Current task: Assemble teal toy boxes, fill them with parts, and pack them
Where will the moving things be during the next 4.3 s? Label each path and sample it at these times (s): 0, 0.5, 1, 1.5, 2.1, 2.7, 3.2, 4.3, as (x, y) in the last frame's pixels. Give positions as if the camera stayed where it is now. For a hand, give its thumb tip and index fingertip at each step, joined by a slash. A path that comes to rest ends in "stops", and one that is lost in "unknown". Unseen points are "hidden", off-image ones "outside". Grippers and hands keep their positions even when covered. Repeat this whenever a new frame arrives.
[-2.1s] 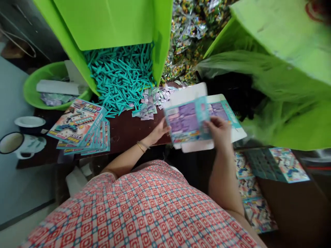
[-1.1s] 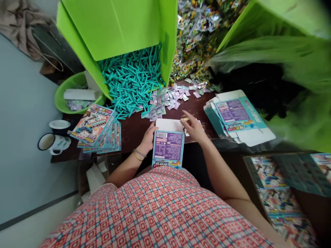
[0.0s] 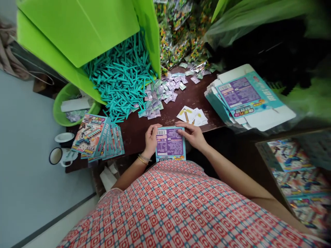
teal toy box: (170, 144) (147, 136) (148, 134) (148, 130) (142, 133) (139, 135) (144, 128) (144, 127)
left hand: (155, 124)/(159, 127) (146, 131)/(143, 123) (161, 149)/(164, 138) (138, 125)/(141, 130) (132, 130)/(139, 129) (145, 139)/(150, 130) (143, 117)/(136, 110) (151, 101)/(152, 106)
right hand: (177, 130)/(174, 124) (160, 132)/(156, 126) (188, 119)/(187, 121) (160, 138)/(156, 136) (167, 141)/(167, 129) (143, 104)/(140, 104) (140, 94)/(140, 97) (157, 100)/(156, 91)

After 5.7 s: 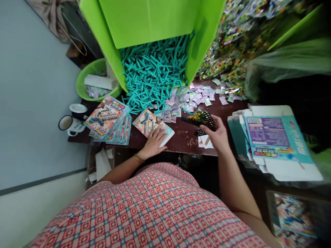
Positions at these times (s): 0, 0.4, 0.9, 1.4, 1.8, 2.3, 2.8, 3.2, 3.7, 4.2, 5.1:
teal toy box: (153, 127) (151, 125) (163, 123) (171, 122) (171, 124) (173, 121) (176, 116) (173, 120) (170, 118) (171, 118) (169, 121)
bag of colorful bricks: (198, 116) (192, 126) (165, 128) (170, 118) hidden hidden hidden hidden hidden hidden hidden
black studded plate: (199, 123) (199, 131) (176, 133) (172, 122) (169, 121) (175, 117) (207, 98) (168, 120) (171, 119) (174, 119) hidden
left hand: (167, 145)/(169, 134) (150, 139)/(154, 129) (159, 119)/(162, 119) (164, 109)/(168, 109) (166, 110)/(170, 111) (166, 107)/(170, 109) (167, 107)/(170, 107) (165, 104)/(170, 109) (152, 114)/(158, 110) (165, 117)/(165, 115) (159, 116)/(167, 112)
right hand: (200, 124)/(207, 117) (199, 135)/(202, 123) (176, 134)/(168, 126) (176, 121)/(167, 113) (177, 118)/(169, 118) (178, 117)/(171, 118) (225, 90)/(229, 81) (173, 116)/(165, 116) (189, 107)/(182, 105) (179, 108)/(178, 103) (173, 118)/(166, 113)

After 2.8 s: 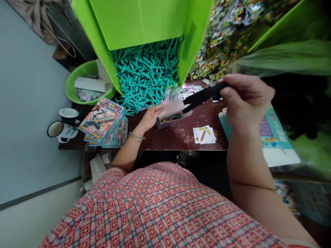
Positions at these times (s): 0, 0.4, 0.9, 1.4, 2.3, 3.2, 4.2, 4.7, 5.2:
teal toy box: (173, 115) (170, 119) (168, 118) (169, 118) (167, 121) (92, 103) (95, 116) stops
teal toy box: (272, 136) (272, 136) (272, 136) (272, 136) (272, 136) (272, 136) (234, 128) (172, 120) (165, 122)
teal toy box: hidden hidden hidden hidden hidden hidden hidden (190, 132) (201, 131)
black studded plate: (204, 96) (166, 120) (169, 119) (171, 119) hidden hidden hidden hidden hidden
left hand: (165, 107)/(167, 107) (162, 104)/(167, 109) (151, 115)/(155, 111) (163, 117)/(162, 115) (157, 116)/(164, 112) (102, 127)/(88, 113) (199, 122)/(197, 119) (156, 113)/(149, 110) (149, 117)/(145, 115)
right hand: (220, 88)/(222, 80) (171, 116)/(163, 116) (185, 106)/(178, 105) (176, 107)/(174, 103) (171, 118)/(163, 113) (190, 126)/(186, 117) (198, 138)/(201, 126) (181, 128)/(183, 118) (214, 116)/(215, 110)

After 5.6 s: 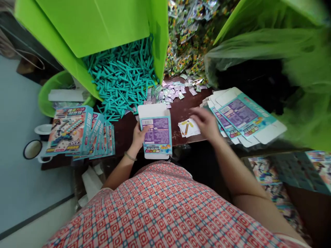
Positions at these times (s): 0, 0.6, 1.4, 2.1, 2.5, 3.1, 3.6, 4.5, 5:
teal toy box: (156, 132) (149, 146) (149, 147) (141, 137) (144, 131) (133, 132) (144, 134) (145, 136) (139, 137)
left hand: (151, 126)/(147, 123) (138, 131)/(143, 131) unknown
right hand: (193, 117)/(191, 111) (158, 131)/(160, 139) (151, 131)/(147, 130) (146, 140)/(146, 125) (162, 123)/(160, 120) (162, 149)/(160, 139) (162, 134)/(160, 128) (191, 132)/(191, 130) (192, 124)/(190, 127)

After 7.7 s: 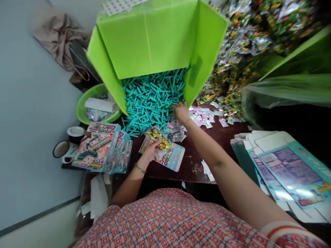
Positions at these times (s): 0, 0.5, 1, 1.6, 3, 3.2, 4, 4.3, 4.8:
teal toy box: (165, 153) (165, 153) (164, 159) (173, 193) (171, 165) (170, 163) (167, 156) (168, 152) (75, 148)
bag of colorful bricks: (158, 140) (167, 141) (197, 140) (169, 167) hidden hidden hidden hidden hidden
black studded plate: (169, 138) (179, 143) (201, 147) (160, 159) (165, 151) hidden hidden hidden hidden
teal plastic stick: (175, 105) (171, 141) (198, 148) (173, 173) hidden hidden hidden hidden hidden
right hand: (173, 107)/(171, 106) (176, 151)/(180, 138) (211, 138)/(215, 132) (159, 163)/(156, 146) (188, 147)/(181, 134) unknown

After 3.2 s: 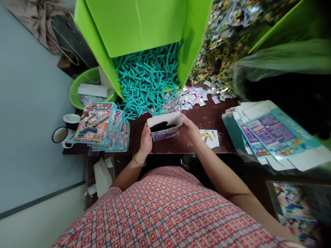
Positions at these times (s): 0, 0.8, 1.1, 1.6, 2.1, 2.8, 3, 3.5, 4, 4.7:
teal toy box: (165, 126) (163, 126) (163, 124) (76, 111) (91, 116) stops
teal toy box: (277, 135) (277, 135) (277, 135) (277, 135) (278, 135) (200, 127) (177, 124) (168, 147) (166, 152) (167, 153)

